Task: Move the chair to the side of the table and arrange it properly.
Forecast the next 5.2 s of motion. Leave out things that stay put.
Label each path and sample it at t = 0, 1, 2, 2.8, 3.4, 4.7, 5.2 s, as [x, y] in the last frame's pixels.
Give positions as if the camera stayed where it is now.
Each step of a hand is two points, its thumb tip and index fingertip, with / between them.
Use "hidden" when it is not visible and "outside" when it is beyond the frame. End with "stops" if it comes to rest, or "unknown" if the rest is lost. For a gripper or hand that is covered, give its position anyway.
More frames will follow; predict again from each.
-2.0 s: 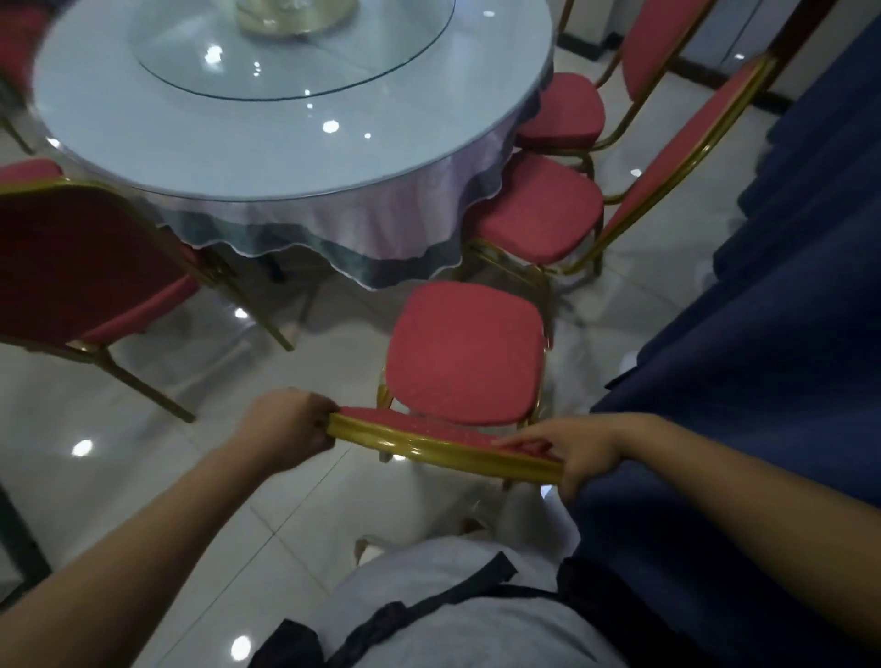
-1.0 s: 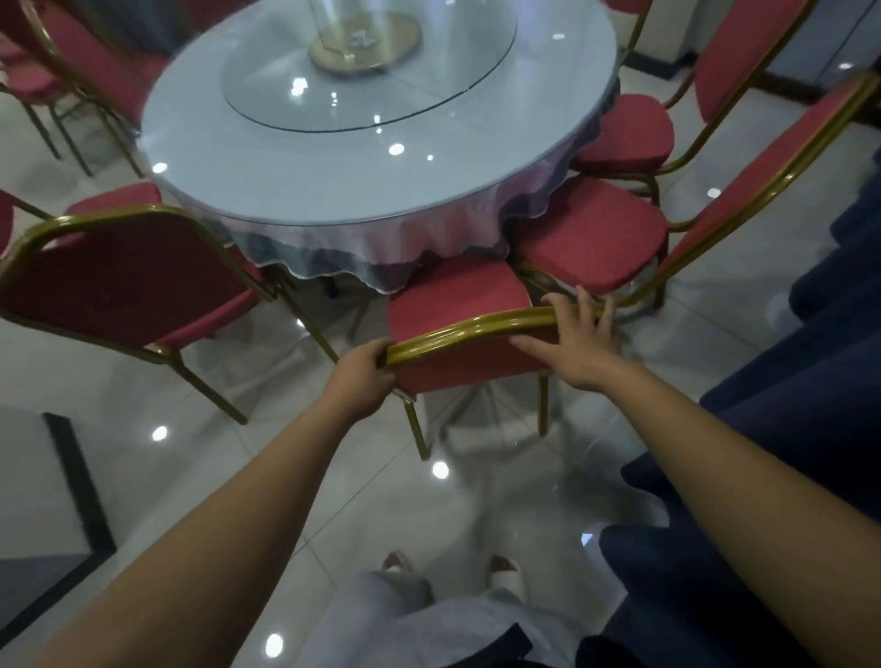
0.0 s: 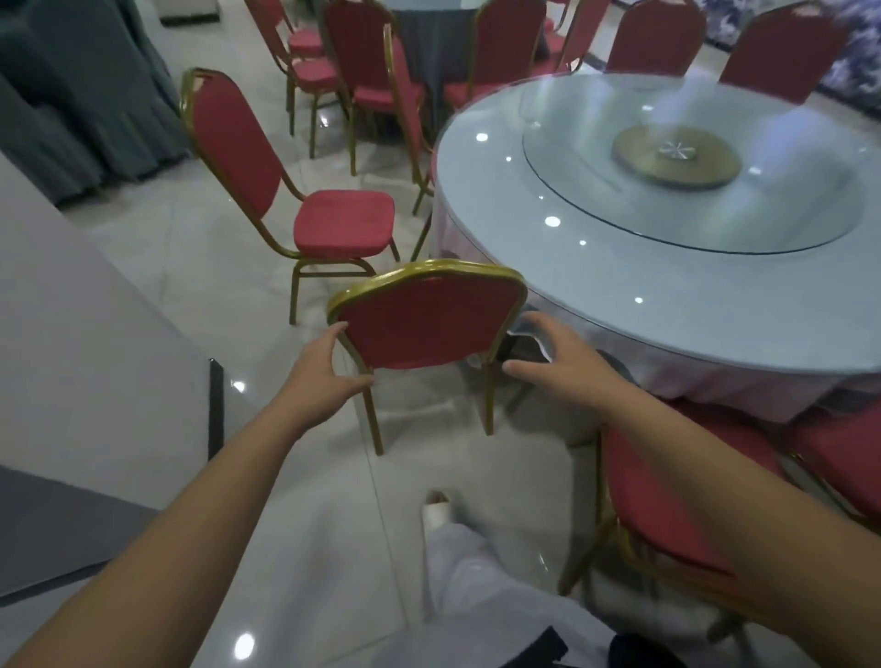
red chair with gold frame: [427, 320] [408, 345] [474, 376] stops
red chair with gold frame: [314, 216] [314, 216] [314, 216] [314, 216] [314, 216] [331, 205] [357, 228]
left hand: [374, 376]/[347, 321] [289, 365]/[307, 346] [335, 314]/[357, 318] [220, 203]/[218, 184] [150, 94]/[151, 80] [225, 93]/[235, 90] [247, 110]/[252, 110]
right hand: [501, 367]/[513, 321] [415, 372]/[440, 358] [364, 359]/[405, 372] [272, 175]/[292, 177] [217, 131]/[233, 133] [189, 100]/[199, 92] [215, 127]/[225, 119]

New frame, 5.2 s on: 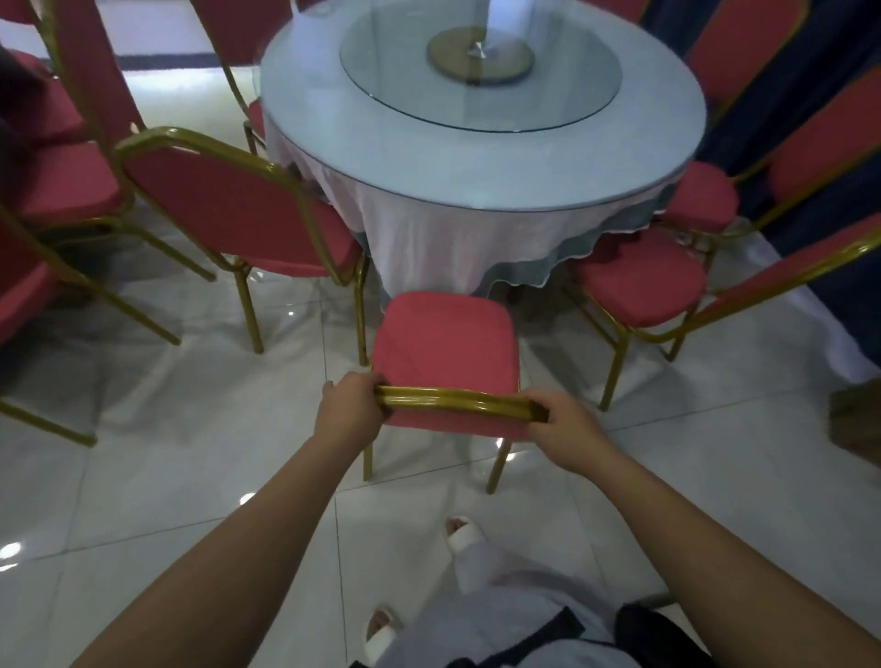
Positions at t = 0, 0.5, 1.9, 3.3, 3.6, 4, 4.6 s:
red chair with gold frame: [447, 358] [463, 318] [435, 288] stops
red chair with gold frame: [255, 218] [255, 218] [255, 218] [250, 231] [268, 220] [272, 211] [307, 285]
left hand: [387, 406]/[391, 395] [401, 316]/[401, 301] [98, 184]/[97, 196] [63, 95]/[69, 117] [104, 80]/[107, 102] [128, 75]/[138, 107] [169, 67]/[174, 72]
right hand: [524, 427]/[500, 409] [511, 326]/[493, 304] [200, 189]/[234, 160] [75, 175]/[52, 155] [115, 156]/[96, 133] [110, 85]/[132, 100] [143, 38]/[158, 55]

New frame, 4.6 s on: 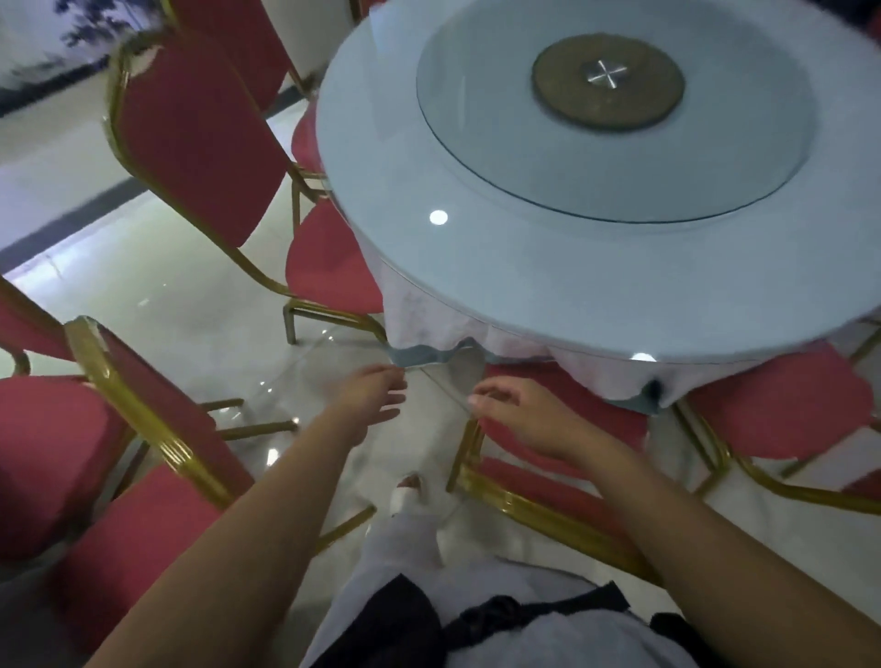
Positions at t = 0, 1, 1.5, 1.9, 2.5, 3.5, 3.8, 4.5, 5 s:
red chair with gold frame: [268, 207] [268, 207] [268, 207] [268, 207] [268, 207] [279, 181] [287, 183] [324, 278] [331, 326]
left hand: [398, 373]/[403, 374] [488, 308]/[499, 311] [393, 193]/[403, 192] [275, 169]/[282, 161] [120, 86]/[90, 82] [189, 51]/[204, 73] [222, 57]/[247, 24] [171, 143]/[194, 145] [129, 196]/[161, 212]
right hand: [467, 397]/[467, 396] [563, 328]/[565, 325] [418, 185]/[427, 194] [312, 133]/[318, 142] [263, 122]/[266, 128] [188, 54]/[234, 41] [188, 53]/[229, 31] [151, 190]/[176, 180] [123, 227]/[137, 225]

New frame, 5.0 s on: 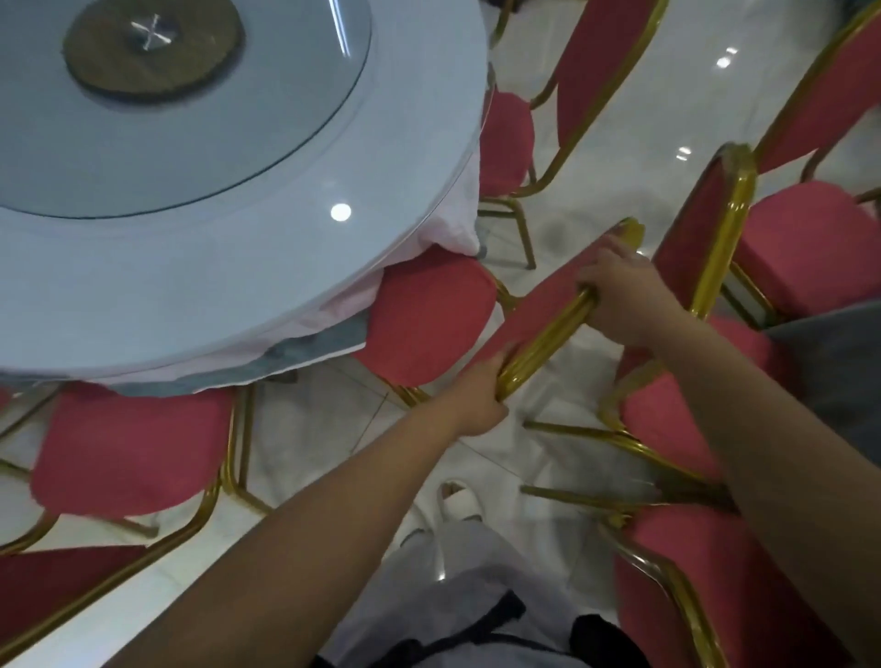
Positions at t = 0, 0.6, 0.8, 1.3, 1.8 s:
red chair with gold frame: [117, 475] [117, 475] [117, 475] [85, 476] [140, 467]
left hand: [499, 407]/[515, 338] [181, 552]/[183, 484] outside outside outside
right hand: [585, 306]/[572, 301] [212, 563]/[215, 494] outside outside outside

